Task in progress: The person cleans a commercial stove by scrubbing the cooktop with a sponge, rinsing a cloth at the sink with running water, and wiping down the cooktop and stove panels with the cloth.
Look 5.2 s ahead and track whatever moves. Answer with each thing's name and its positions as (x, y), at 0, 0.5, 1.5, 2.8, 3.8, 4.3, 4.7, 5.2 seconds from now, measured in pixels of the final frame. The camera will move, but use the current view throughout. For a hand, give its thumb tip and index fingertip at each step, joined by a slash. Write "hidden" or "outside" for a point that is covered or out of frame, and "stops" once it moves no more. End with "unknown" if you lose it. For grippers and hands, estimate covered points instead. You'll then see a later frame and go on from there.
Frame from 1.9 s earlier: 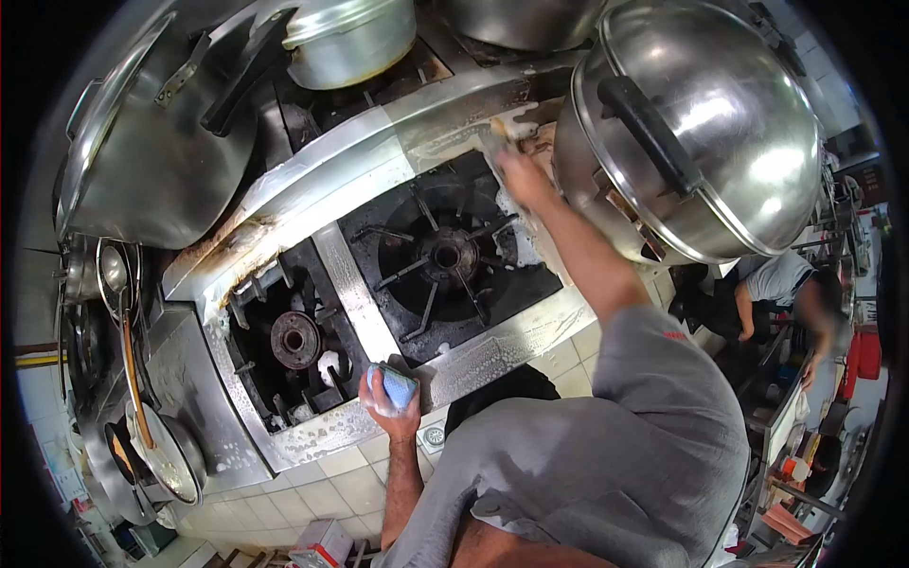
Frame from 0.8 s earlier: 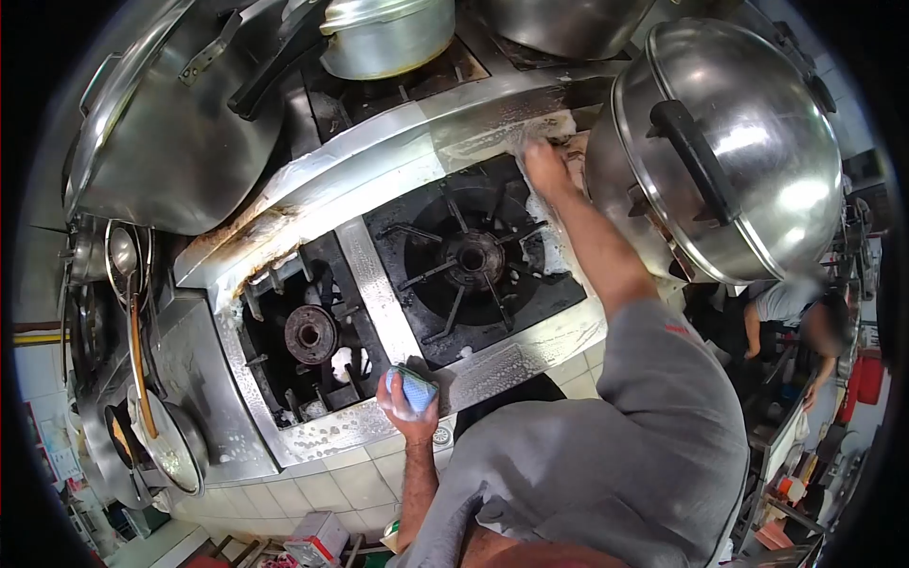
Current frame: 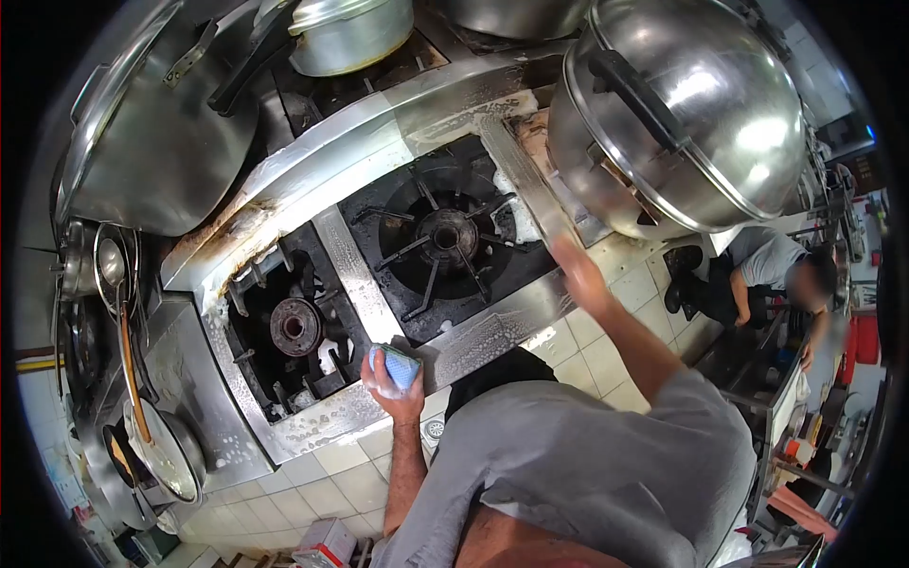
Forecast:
blue and green sponge: (396, 366) (404, 367) (418, 361) (373, 487) outside (203, 558) (183, 565) (158, 562)
small dark scouring pad: (497, 139) (505, 149) hidden (419, 413) outside outside outside outside
left hand: (417, 366)/(376, 351) (424, 367)/(385, 350) (433, 355)/(400, 347) (367, 491)/(360, 470) outside outside outside outside
right hand: (563, 265)/(553, 246) (515, 163)/(513, 169) (649, 265)/(655, 236) (426, 409)/(413, 394) outside (189, 554)/(199, 556) (173, 562)/(183, 567) (152, 560)/(155, 562)

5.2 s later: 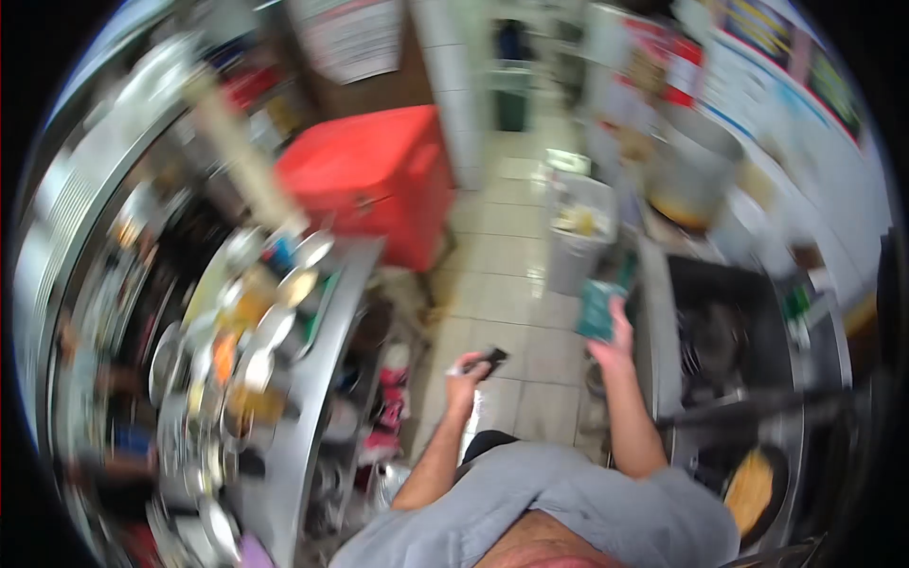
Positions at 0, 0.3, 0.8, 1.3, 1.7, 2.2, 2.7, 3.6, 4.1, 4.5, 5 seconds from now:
blue and green sponge: (601, 310) (650, 230) (753, 198) (757, 203) (759, 206) (683, 320) outside outside hidden hidden hidden
small dark scouring pad: (490, 362) (505, 293) (544, 236) (617, 223) (635, 228) (625, 288) (586, 456) outside hidden hidden hidden
left hand: (487, 366)/(480, 355) (502, 296)/(497, 292) (540, 242)/(546, 236) (617, 226)/(621, 224) (638, 228)/(643, 229) (626, 291)/(633, 297) (579, 466)/(583, 469) outside unknown
right hand: (616, 297)/(604, 292) (668, 222)/(660, 216) (757, 183)/(766, 189) (743, 210)/(752, 209) (756, 191)/(758, 196) (683, 301)/(696, 309) outside outside unknown

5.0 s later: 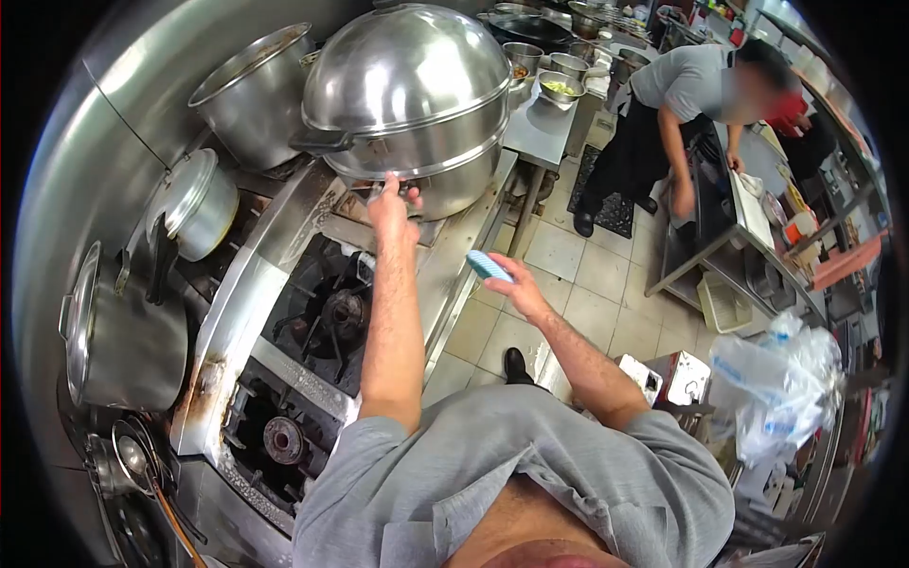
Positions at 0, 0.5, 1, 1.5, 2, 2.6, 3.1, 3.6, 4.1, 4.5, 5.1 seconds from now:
blue and green sponge: (489, 268) (463, 245) (489, 181) (492, 159) (491, 176) (458, 278) (420, 321) (408, 322) (407, 315) stops
small dark scouring pad: (398, 192) (369, 201) (329, 209) (404, 320) (468, 273) (439, 278) (451, 234) (501, 156) (500, 155) (499, 154) hidden
left hand: (390, 173)/(399, 177) (353, 177)/(358, 171) (319, 183)/(320, 181) (391, 305)/(385, 305) (460, 273)/(452, 274) (435, 280)/(433, 277) (417, 320)/(406, 319) (405, 325)/(394, 323) (405, 317)/(391, 319) stops
right hand: (490, 278)/(491, 252) (475, 267)/(462, 246) (496, 190)/(487, 184) (496, 168)/(489, 161) (499, 186)/(491, 181) (457, 264)/(439, 266) (460, 246)/(447, 230) (508, 183)/(487, 166) (495, 210)/(473, 196) (507, 175)/(486, 162) (493, 208)/(471, 194)

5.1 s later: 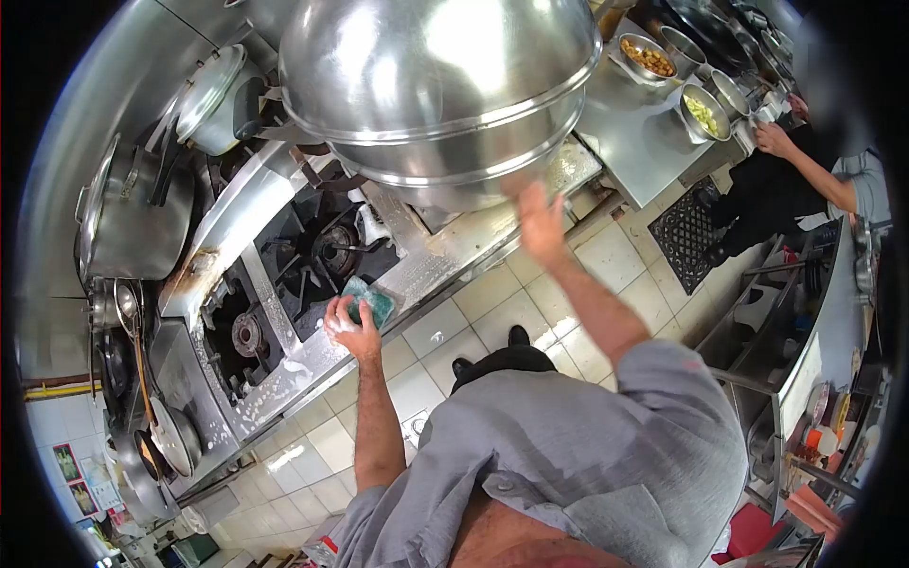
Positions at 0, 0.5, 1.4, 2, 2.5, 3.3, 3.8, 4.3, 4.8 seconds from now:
small dark scouring pad: hidden hidden hidden hidden (497, 219) hidden hidden (425, 249) hidden
right hand: (529, 223)/(512, 194) (550, 201)/(530, 175) (528, 221)/(512, 191) (534, 218)/(525, 188) (509, 250)/(492, 219) (533, 217)/(508, 193) (543, 194)/(532, 174) (453, 273)/(425, 249) (564, 185)/(550, 165)

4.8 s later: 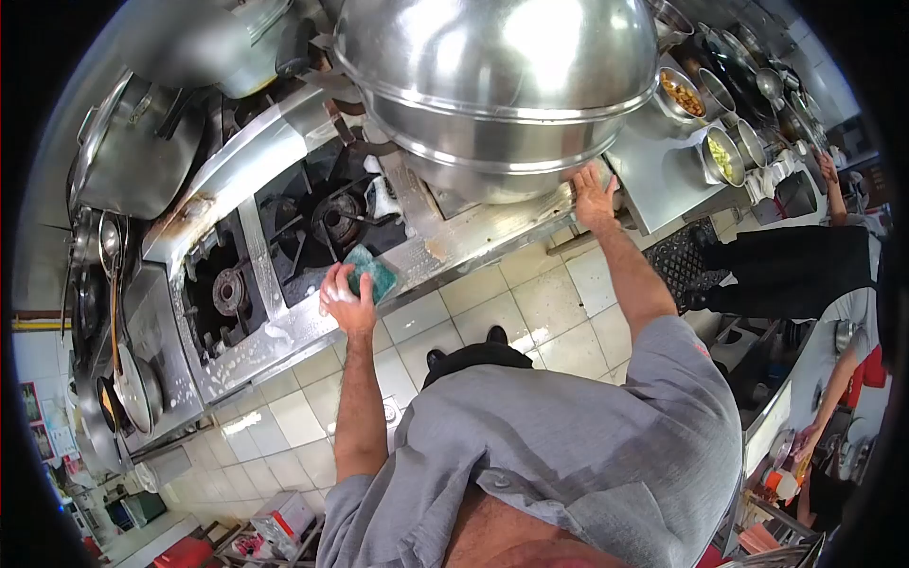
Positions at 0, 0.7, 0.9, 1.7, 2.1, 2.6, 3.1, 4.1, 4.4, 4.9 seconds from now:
blue and green sponge: (369, 273) (365, 277) (367, 277) (373, 281) (362, 298) (326, 324) (260, 375) (224, 372) (206, 419) (188, 497)
small dark scouring pad: hidden hidden hidden hidden hidden (380, 264) (317, 296) (225, 350) (200, 411) (181, 489)
left hand: (365, 277)/(351, 269) (380, 286)/(348, 275) (400, 292)/(350, 270) (391, 298)/(352, 278) (380, 311)/(340, 297) (347, 336)/(307, 321) (274, 383)/(251, 374) (212, 374)/(223, 360) (197, 425)/(203, 410) (184, 497)/(186, 493)
right hand: (583, 197)/(572, 175) (569, 207)/(560, 179) (466, 261)/(446, 228) (512, 231)/(503, 204) (583, 212)/(572, 177) (397, 298)/(373, 269) (377, 307)/(362, 291) (222, 346)/(223, 340) (195, 410)/(196, 407) (170, 483)/(170, 476)

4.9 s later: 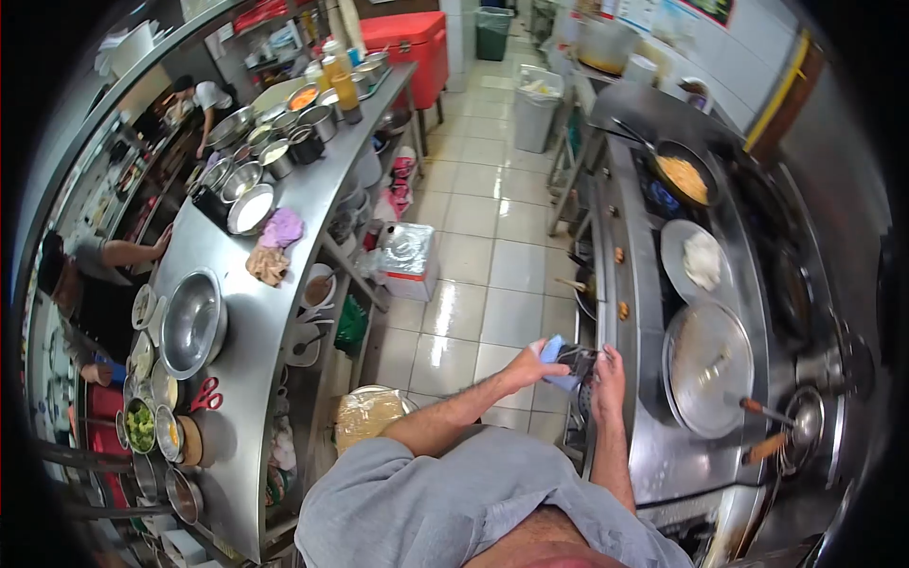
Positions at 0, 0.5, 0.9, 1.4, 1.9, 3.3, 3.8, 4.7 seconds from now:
blue and green sponge: (558, 364) (539, 216) (532, 136) (566, 76) (585, 84) hidden hidden hidden
small dark scouring pad: (577, 361) (548, 215) (537, 128) (569, 70) (588, 78) hidden hidden hidden
white cloth: (702, 260) (702, 260) (702, 260) (702, 260) (702, 260) (574, 289) (630, 512) (717, 502)
left hand: (567, 370)/(562, 349) (549, 214)/(542, 211) (533, 128)/(528, 132) (567, 70)/(564, 72) (586, 75)/(580, 81) (573, 231)/(597, 255) (561, 274)/(560, 273) (563, 364)/(558, 356)
right hand: (601, 356)/(604, 346) (567, 218)/(563, 218) (561, 153)/(561, 158) (576, 249)/(582, 251) (635, 240)/(644, 252) (578, 291)/(595, 289) (653, 487)/(668, 499) (727, 498)/(739, 506)

